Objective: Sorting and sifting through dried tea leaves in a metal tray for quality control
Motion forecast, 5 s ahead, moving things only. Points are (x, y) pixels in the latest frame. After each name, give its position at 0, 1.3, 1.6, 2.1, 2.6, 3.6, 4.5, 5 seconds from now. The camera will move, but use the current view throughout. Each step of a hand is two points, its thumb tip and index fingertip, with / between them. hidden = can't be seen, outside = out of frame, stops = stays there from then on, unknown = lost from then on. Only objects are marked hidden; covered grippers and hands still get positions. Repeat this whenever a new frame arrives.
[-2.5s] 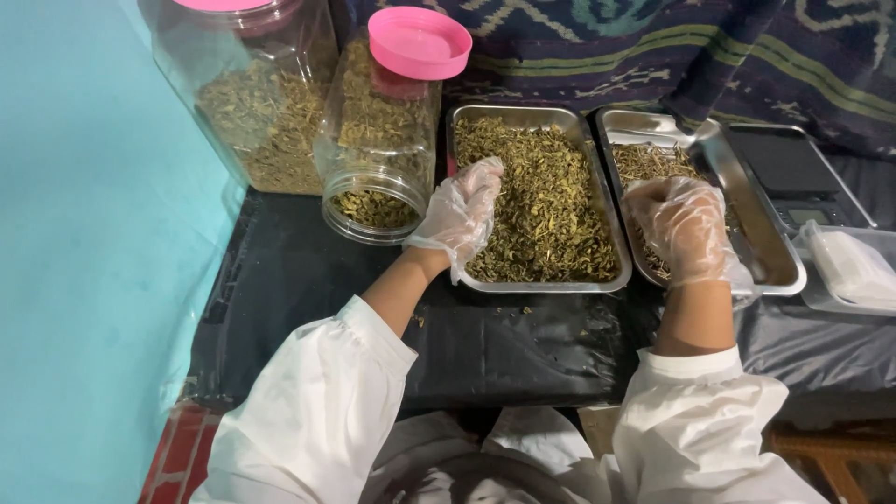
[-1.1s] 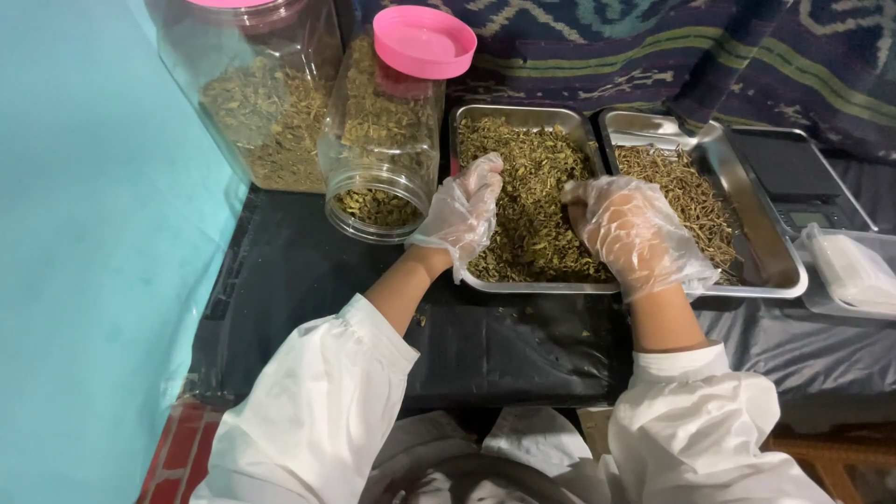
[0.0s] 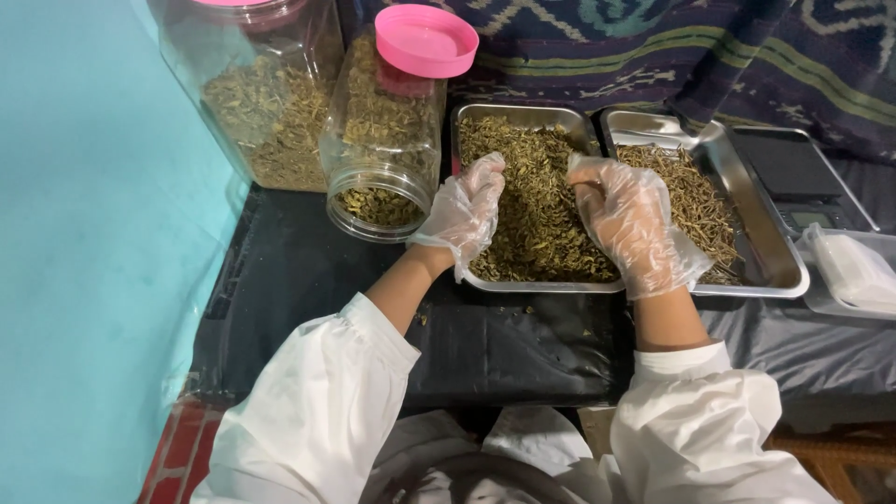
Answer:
left hand: (494, 195)/(500, 167) (492, 194)/(498, 167) (500, 187)/(511, 169) (496, 195)/(502, 168) (494, 194)/(498, 168) (485, 187)/(502, 172) (477, 181)/(499, 168) (454, 177)/(490, 175)
right hand: (583, 184)/(567, 170) (615, 185)/(620, 172) (656, 178)/(688, 144) (621, 215)/(593, 180) (576, 189)/(558, 172) (567, 195)/(555, 177) (552, 221)/(538, 213) (582, 180)/(583, 173)

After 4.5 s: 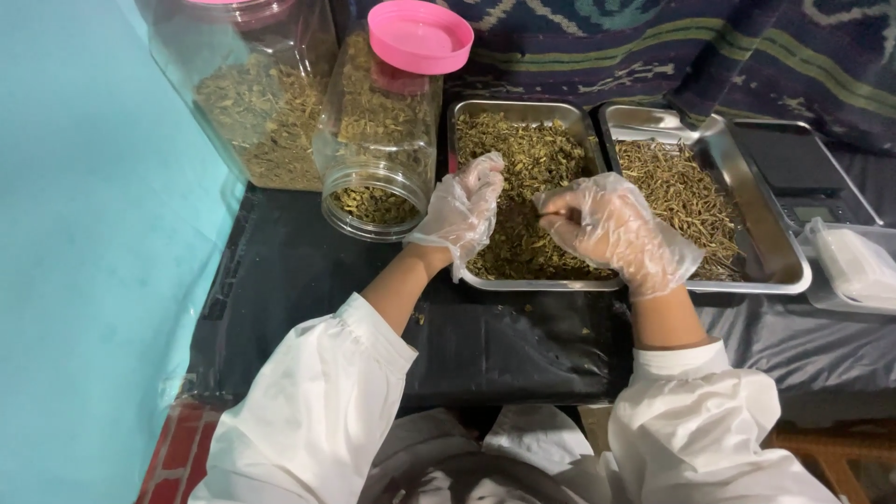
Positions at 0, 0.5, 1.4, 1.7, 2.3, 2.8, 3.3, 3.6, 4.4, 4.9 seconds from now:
left hand: (475, 178)/(498, 165) (452, 175)/(489, 172) (449, 178)/(487, 174) (450, 187)/(483, 187) (454, 178)/(491, 181) (447, 175)/(495, 176) (450, 168)/(496, 170) (457, 168)/(491, 168) (453, 173)/(489, 171) (447, 166)/(487, 164)
right hand: (551, 219)/(536, 211) (580, 177)/(581, 170) (572, 209)/(560, 195) (544, 235)/(534, 227) (560, 225)/(543, 215) (562, 228)/(548, 216) (542, 248)/(528, 238) (541, 246)/(530, 234) (563, 211)/(555, 201) (608, 192)/(596, 171)

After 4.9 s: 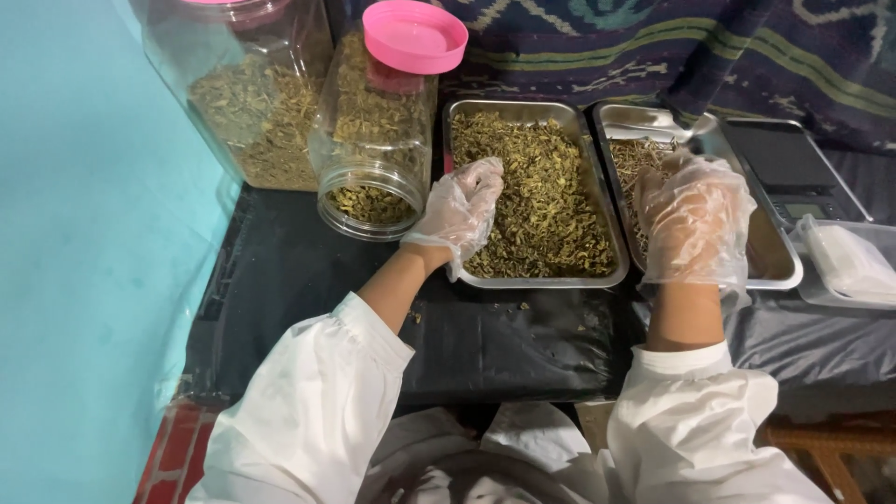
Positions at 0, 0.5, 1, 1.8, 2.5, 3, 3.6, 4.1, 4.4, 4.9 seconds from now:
left hand: (444, 168)/(484, 166) (486, 175)/(486, 152) (487, 189)/(492, 166) (487, 194)/(493, 167) (461, 180)/(493, 184) (466, 178)/(491, 176) (474, 187)/(495, 170) (470, 183)/(494, 176) (483, 190)/(493, 167) (482, 196)/(491, 174)
right hand: (605, 193)/(593, 172) (499, 272)/(485, 202) (519, 238)/(513, 197) (549, 184)/(521, 173) (557, 259)/(551, 254) (568, 186)/(534, 176) (524, 245)/(537, 174) (535, 215)/(534, 180) (536, 205)/(552, 222) (522, 206)/(501, 182)

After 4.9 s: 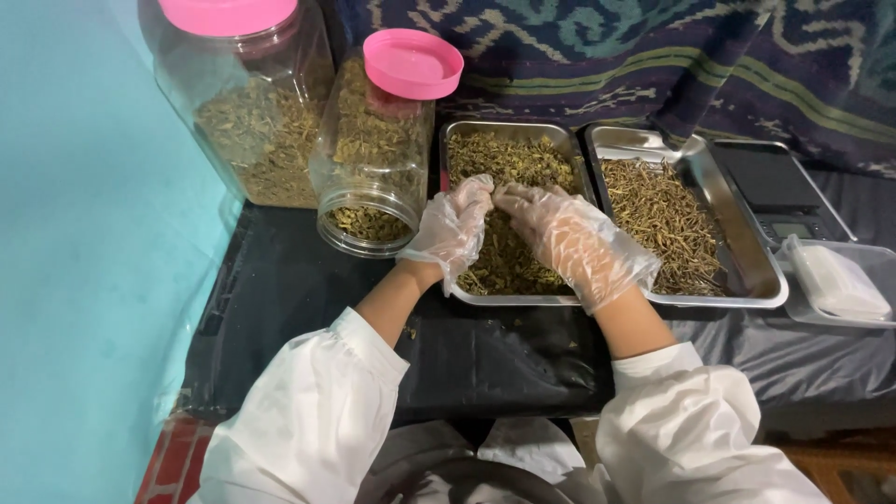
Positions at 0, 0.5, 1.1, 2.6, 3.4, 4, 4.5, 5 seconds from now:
left hand: (476, 212)/(485, 191) (484, 211)/(480, 183) (477, 198)/(476, 173) stops
right hand: (513, 223)/(493, 200) (540, 211)/(536, 193) (539, 211)/(532, 193) (538, 188)/(516, 181) (544, 190)/(532, 196) (585, 192)/(609, 160) (495, 199)/(496, 188) (529, 182)/(516, 179)

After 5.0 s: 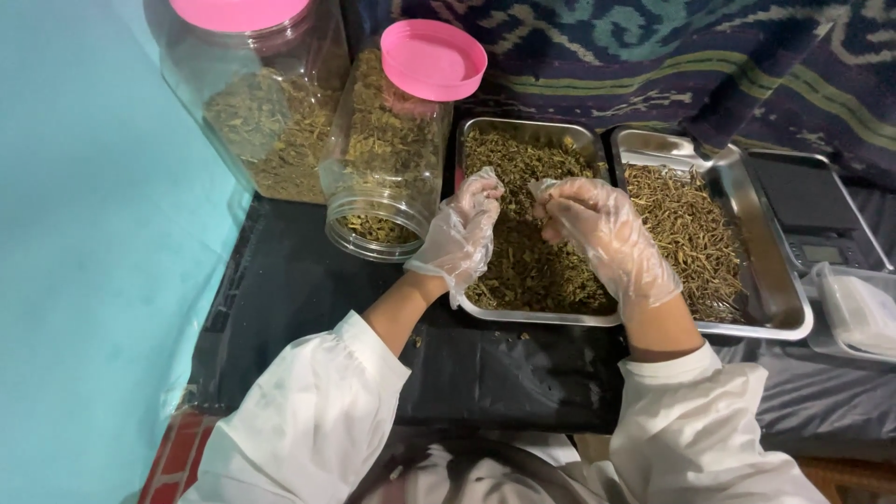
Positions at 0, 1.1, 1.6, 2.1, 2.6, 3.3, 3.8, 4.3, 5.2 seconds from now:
right hand: (548, 199)/(534, 193) (566, 186)/(557, 176) (571, 206)/(559, 185) (573, 198)/(561, 185) (676, 204)/(679, 188) (612, 221)/(570, 203) (604, 183)/(604, 180) (596, 218)/(589, 195) (614, 221)/(615, 190)

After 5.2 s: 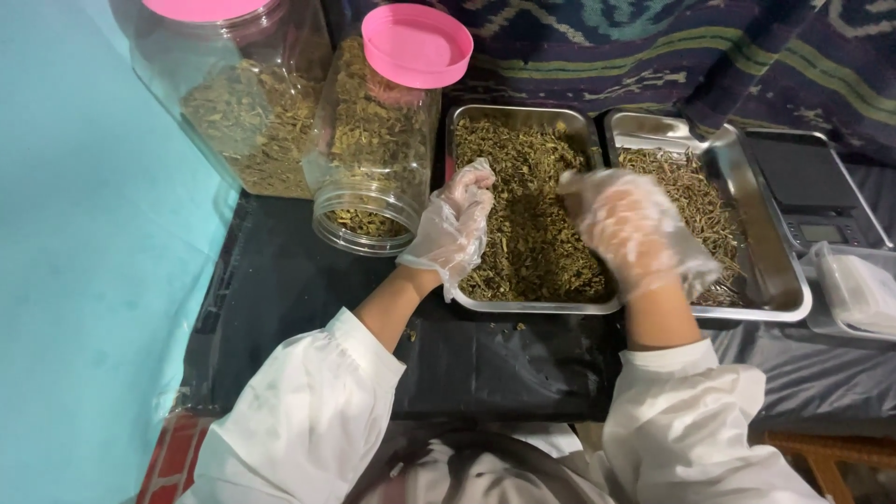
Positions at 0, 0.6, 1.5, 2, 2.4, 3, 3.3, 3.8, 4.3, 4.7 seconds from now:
right hand: (606, 208)/(606, 176) (563, 204)/(548, 185) (594, 187)/(590, 170) (562, 218)/(553, 184) (492, 277)/(482, 226) (536, 199)/(532, 165) (566, 213)/(569, 183) (521, 205)/(533, 158) (524, 277)/(525, 283) (497, 239)/(491, 226)

